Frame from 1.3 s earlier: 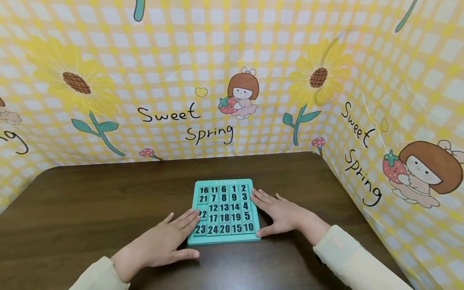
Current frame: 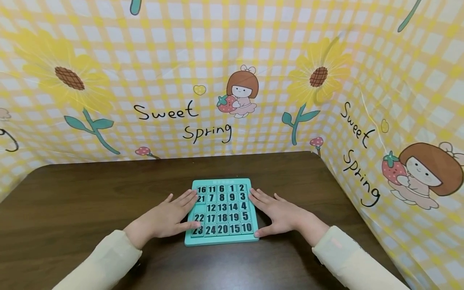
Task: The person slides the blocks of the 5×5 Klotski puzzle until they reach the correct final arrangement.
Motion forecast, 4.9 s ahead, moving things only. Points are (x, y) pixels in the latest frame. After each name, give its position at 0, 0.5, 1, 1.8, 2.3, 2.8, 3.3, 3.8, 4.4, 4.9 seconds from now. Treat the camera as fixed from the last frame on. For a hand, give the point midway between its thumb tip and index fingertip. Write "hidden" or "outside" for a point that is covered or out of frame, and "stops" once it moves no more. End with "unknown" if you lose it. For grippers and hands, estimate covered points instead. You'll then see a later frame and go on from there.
teal number 11 tile: (212, 189) (212, 189) (212, 189) (212, 189) (212, 189) (212, 189) (211, 190) (210, 190) (201, 190) hidden

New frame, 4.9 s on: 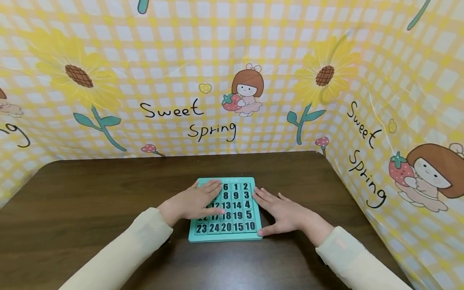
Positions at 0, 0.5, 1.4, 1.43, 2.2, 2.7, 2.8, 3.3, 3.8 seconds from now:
teal number 6 tile: (225, 187) hidden hidden hidden (216, 187) stops

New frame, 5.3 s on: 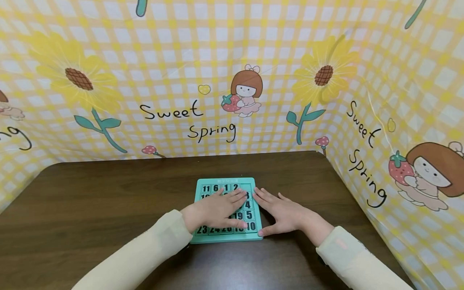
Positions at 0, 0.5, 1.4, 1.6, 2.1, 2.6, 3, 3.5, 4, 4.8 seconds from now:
teal number 4 tile: (248, 205) (248, 205) (248, 205) hidden hidden hidden (247, 195) stops
teal number 5 tile: (249, 215) (249, 215) (249, 215) (249, 215) (249, 215) (249, 215) (249, 215) (248, 215) (248, 209) (248, 205)
left hand: (240, 208) (240, 201) (240, 215) (242, 221) unknown

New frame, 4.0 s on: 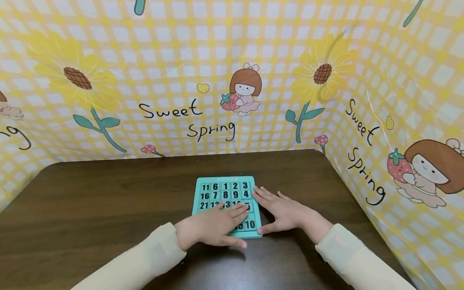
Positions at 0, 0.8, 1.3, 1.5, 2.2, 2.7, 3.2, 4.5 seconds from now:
teal number 10 tile: (250, 224) (250, 224) (251, 224) (250, 222) (249, 213) stops
teal number 15 tile: (239, 226) hidden hidden hidden hidden (238, 225) hidden (250, 225)
left hand: (241, 225) (242, 237) (242, 248) (241, 244) (237, 232) (226, 241) unknown

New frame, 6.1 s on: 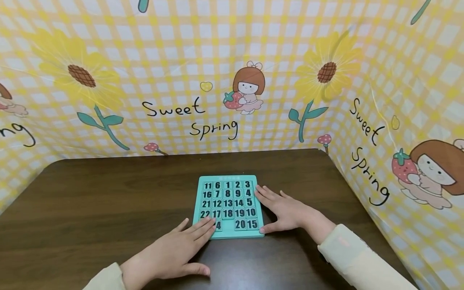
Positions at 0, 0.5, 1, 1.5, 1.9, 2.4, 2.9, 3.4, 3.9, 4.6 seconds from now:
teal number 22 tile: (205, 214) (205, 214) (205, 214) (205, 214) (205, 214) (205, 214) (205, 214) (205, 221) (204, 226) (204, 226)
teal number 23 tile: hidden hidden hidden (204, 226) (205, 225) (216, 225) stops

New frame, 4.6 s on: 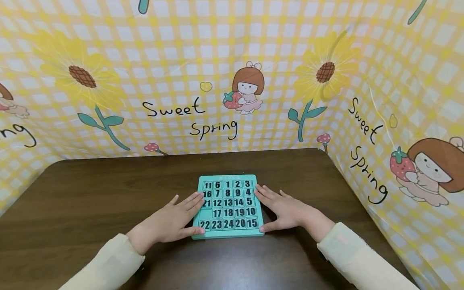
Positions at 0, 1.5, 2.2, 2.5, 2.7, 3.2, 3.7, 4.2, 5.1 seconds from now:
teal number 21 tile: (207, 204) (206, 214) stops
teal number 16 tile: (207, 194) hidden (206, 203) stops

